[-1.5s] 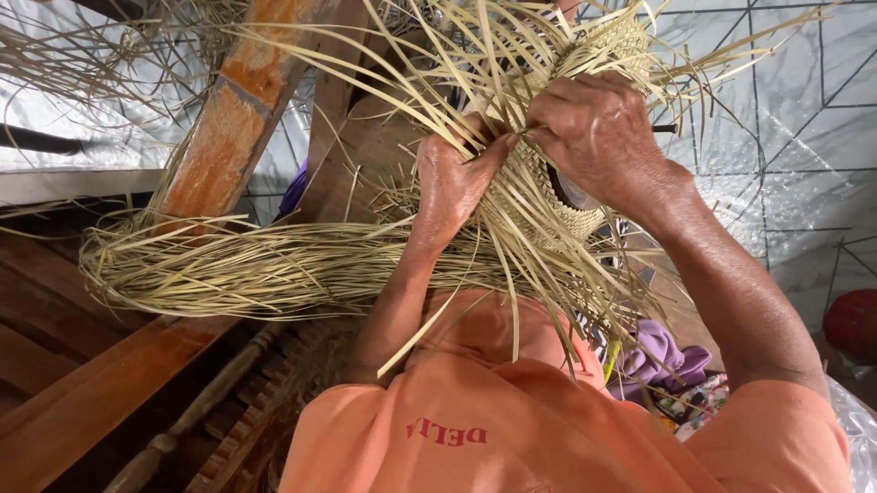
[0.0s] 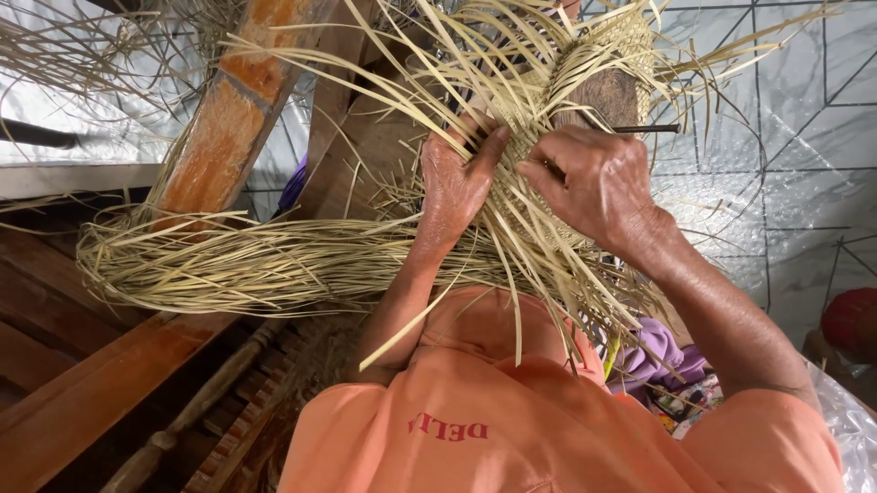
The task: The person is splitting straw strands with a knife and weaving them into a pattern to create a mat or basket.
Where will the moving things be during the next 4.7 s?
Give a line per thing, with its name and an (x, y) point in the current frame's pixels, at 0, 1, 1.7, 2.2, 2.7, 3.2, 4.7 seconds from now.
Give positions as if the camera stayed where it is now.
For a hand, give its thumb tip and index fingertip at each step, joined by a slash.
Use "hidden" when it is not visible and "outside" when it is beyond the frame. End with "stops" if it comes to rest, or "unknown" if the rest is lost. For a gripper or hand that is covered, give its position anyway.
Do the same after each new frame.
left hand: (505, 125)/(508, 132) (505, 124)/(506, 142) (513, 131)/(507, 129) (513, 127)/(500, 151) (516, 130)/(507, 139) (499, 139)/(496, 154) (359, 210)/(354, 215)
right hand: (529, 152)/(541, 163) (542, 205)/(540, 196) (652, 247)/(642, 253) (735, 329)/(727, 308) (760, 270)/(753, 248) (495, 253)/(458, 245) (693, 266)/(667, 254)

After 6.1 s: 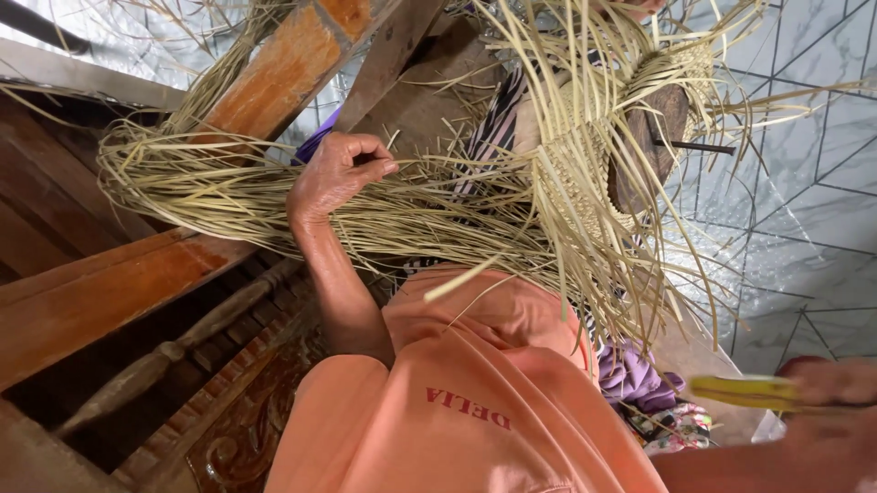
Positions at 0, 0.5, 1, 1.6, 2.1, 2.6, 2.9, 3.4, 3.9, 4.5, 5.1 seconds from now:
knife with yellow-green handle: (788, 394) (473, 276) (445, 207) (449, 191) (471, 213) (529, 384) (810, 409) (745, 384) (670, 357) stops
single straw strand: (425, 160) (419, 154) (423, 170) (431, 182) (455, 203) (350, 136) (452, 187) (577, 289) (617, 272) (664, 253) (497, 162)
left hand: (395, 172)/(392, 172) (400, 160)/(393, 177) (421, 178)/(411, 195) (427, 187)/(419, 205) (453, 186)/(445, 207) (324, 109)/(337, 101) (414, 217)/(425, 209) (592, 262)/(596, 260) (598, 242)/(601, 247) (653, 284)/(663, 270) (479, 148)/(488, 147)
right hand: (818, 400)/(808, 382) (444, 284)/(450, 269) (433, 180)/(433, 183) (445, 168)/(435, 176) (462, 197)/(462, 214) (519, 430)/(513, 383) (832, 370)/(834, 383) (642, 326)/(646, 329) (831, 335)/(811, 326) (683, 298)/(680, 280) unknown

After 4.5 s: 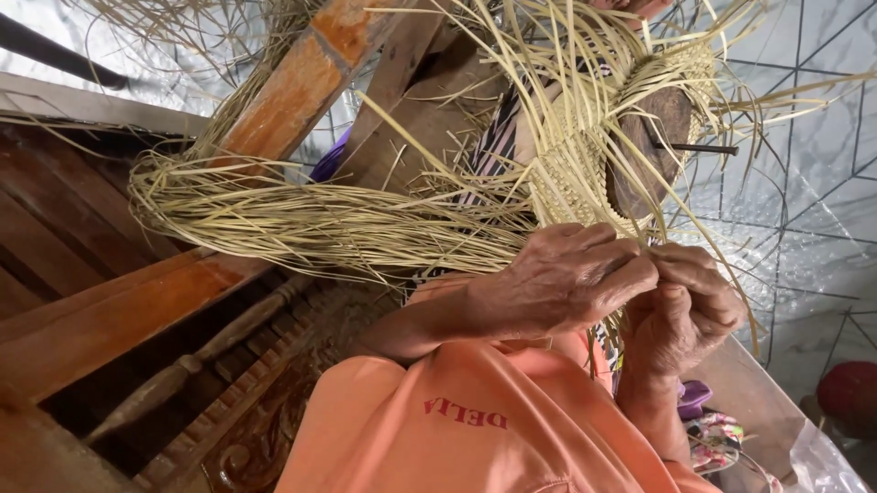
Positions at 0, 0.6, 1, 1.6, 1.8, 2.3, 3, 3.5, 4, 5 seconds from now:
single straw strand: (647, 246) (474, 166) (521, 170) (521, 170) (521, 170) (520, 170) (525, 168) (518, 172) (516, 162) hidden
left hand: (640, 278)/(647, 263) (454, 153)/(465, 152) (529, 174)/(527, 156) (518, 149)/(526, 149) (524, 160)/(514, 164) (517, 175)/(501, 185) (518, 177)/(524, 183) (531, 193)/(526, 184) (503, 157)/(501, 156) (552, 139)/(542, 166)

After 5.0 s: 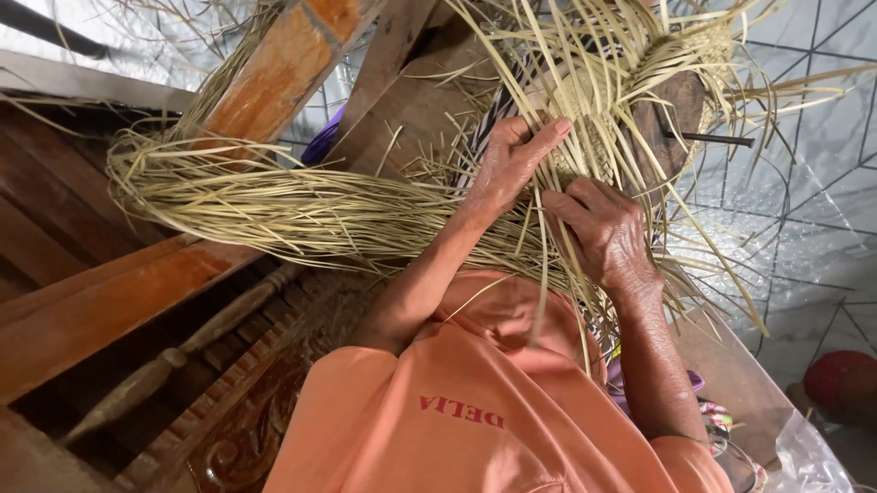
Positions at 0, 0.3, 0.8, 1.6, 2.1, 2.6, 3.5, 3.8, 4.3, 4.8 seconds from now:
partly woven straw piece on round wooden form: (628, 123) (620, 125) (617, 122) (623, 129) (625, 152) stops
left hand: (557, 129)/(545, 157) (574, 129)/(580, 140) (556, 115)/(546, 139) (569, 132)/(567, 99) (600, 351)/(635, 315) (393, 79)/(395, 89) (429, 159)/(423, 156) (469, 150)/(470, 148) (493, 219)/(470, 218) (509, 274)/(503, 201)
right hand: (556, 204)/(538, 196) (554, 199)/(533, 193) (764, 251)/(745, 238) (840, 441)/(818, 428) (630, 390)/(599, 367) (700, 353)/(701, 339) (719, 338)/(727, 319) (734, 340)/(726, 332) (664, 325)/(698, 315) (636, 325)/(638, 304)

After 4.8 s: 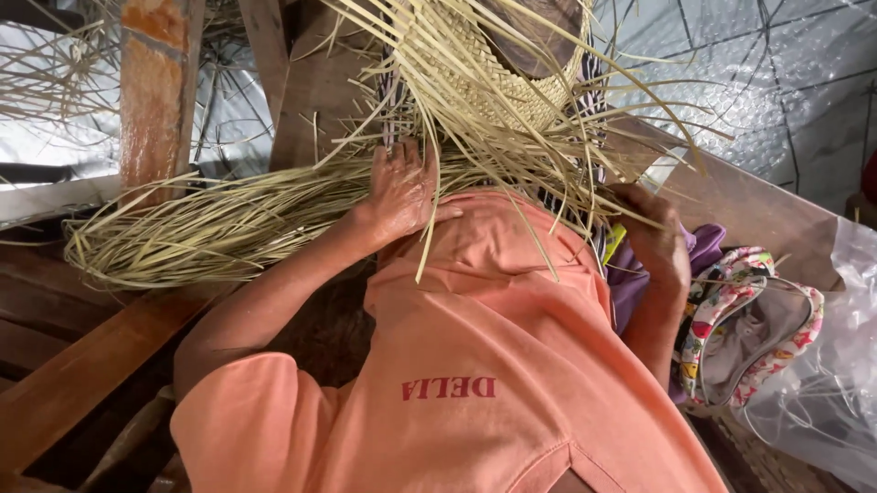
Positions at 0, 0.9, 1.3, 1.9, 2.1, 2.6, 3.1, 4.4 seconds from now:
long bundle of straw strands: (274, 219) (294, 222) (292, 229) (268, 227) (269, 228) (263, 229) (264, 226) (270, 228)
left hand: (461, 214)/(429, 148) (436, 209)/(410, 149) (416, 209)/(414, 199) (434, 195)/(420, 196) (431, 182)/(424, 195) (428, 198)/(415, 198) (424, 201)/(424, 194) (421, 181)/(430, 169)
right hand: (611, 213)/(604, 192) (501, 280)/(492, 269) (494, 221)/(487, 197) (514, 215)/(513, 192) (510, 207)/(506, 204) (475, 197)/(472, 186) (468, 201)/(466, 189) (498, 185)/(489, 159)

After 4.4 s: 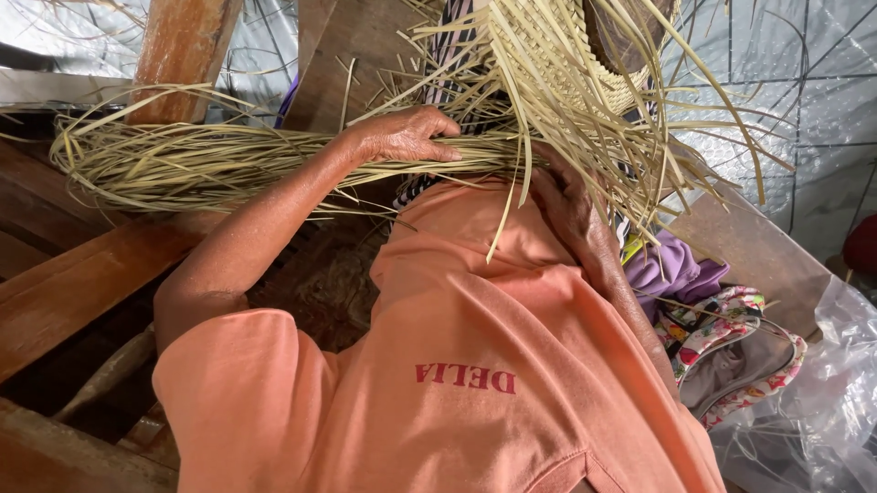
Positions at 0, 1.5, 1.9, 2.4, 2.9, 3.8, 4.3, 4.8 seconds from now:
left hand: (452, 151)/(463, 141) (493, 167)/(493, 162) (499, 161)/(489, 159) (499, 157)/(487, 160) (468, 151)/(461, 151) (454, 114)/(470, 126) (462, 118)/(448, 130) (450, 139)/(441, 102)
right hand: (536, 174)/(534, 144) (558, 147)/(553, 164) (556, 156)/(553, 162) (520, 174)/(526, 152) (537, 154)/(534, 153) (524, 171)/(521, 162) (501, 199)/(503, 194) (505, 181)/(499, 173)

